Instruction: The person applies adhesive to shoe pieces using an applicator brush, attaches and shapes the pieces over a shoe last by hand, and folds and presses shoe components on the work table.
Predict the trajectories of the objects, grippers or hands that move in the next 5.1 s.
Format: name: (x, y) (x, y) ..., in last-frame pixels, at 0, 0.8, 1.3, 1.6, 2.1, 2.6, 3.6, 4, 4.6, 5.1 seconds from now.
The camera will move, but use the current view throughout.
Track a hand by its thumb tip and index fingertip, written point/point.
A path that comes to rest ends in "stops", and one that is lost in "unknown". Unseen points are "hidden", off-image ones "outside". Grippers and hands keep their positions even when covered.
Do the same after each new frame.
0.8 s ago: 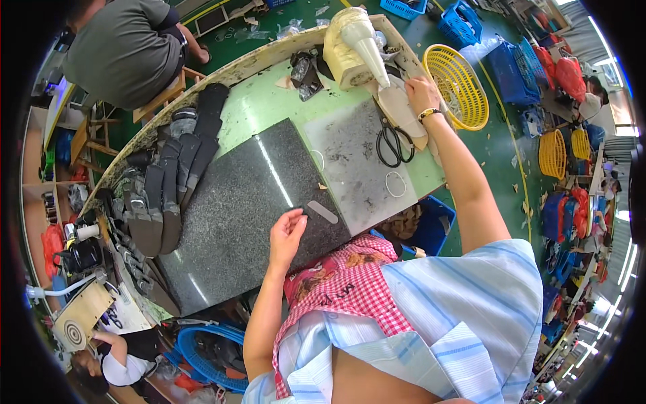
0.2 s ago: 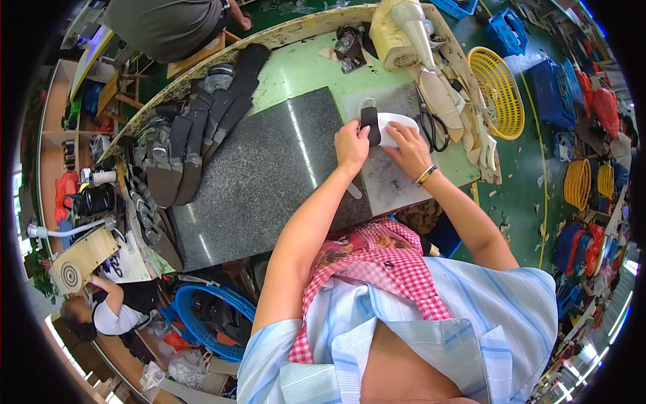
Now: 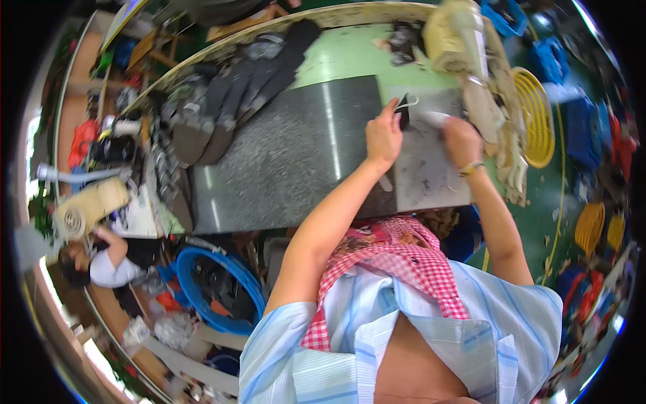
small black fabric piece: (403, 114) (328, 187) (353, 184) (345, 189) (242, 133) (287, 131) (270, 118) (279, 182) (235, 192) (256, 150)
white insole-shaped piece: (438, 121) (494, 85) stops
thin white rubber band: (408, 102) (325, 178) (340, 164) hidden hidden hidden hidden hidden hidden hidden
left hand: (398, 114)/(396, 100) (325, 186)/(327, 202) (355, 204)/(351, 217) (340, 200)/(344, 217) (260, 139)/(265, 146) (303, 139)/(306, 145) (294, 124)/(295, 129) (305, 185)/(306, 193) (257, 190)/(260, 196) (272, 156)/(275, 159)
right hand: (451, 126)/(451, 120) (321, 171)/(323, 161) (343, 152)/(354, 144) (357, 156)/(344, 135) (248, 134)/(251, 128) (287, 128)/(292, 122) (278, 112)/(282, 107) (277, 178)/(278, 172) (235, 187)/(233, 182) (249, 148)/(248, 141)

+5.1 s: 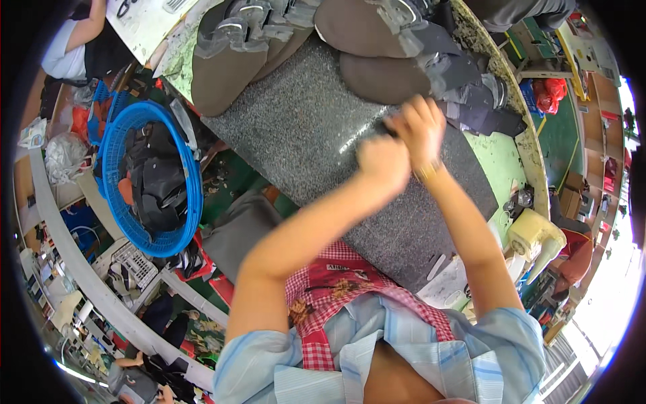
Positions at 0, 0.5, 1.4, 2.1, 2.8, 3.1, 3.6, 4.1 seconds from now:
small black fabric piece: (389, 130) (390, 157) (415, 93) (413, 125) (402, 184) (402, 231) (367, 241) (384, 133)
left hand: (394, 156)/(389, 158) (396, 167)/(387, 171) (427, 128)/(419, 130) (420, 147)/(410, 148) (409, 211)/(400, 209) (407, 249)/(399, 251) (366, 261)/(349, 264) (379, 155)/(378, 135)
right hand: (388, 121)/(399, 118) (385, 135)/(397, 134) (418, 92)/(429, 95) (412, 104)/(424, 104) (402, 184)/(411, 182) (402, 229)/(411, 228) (404, 140)/(415, 102) (425, 202)/(427, 183)

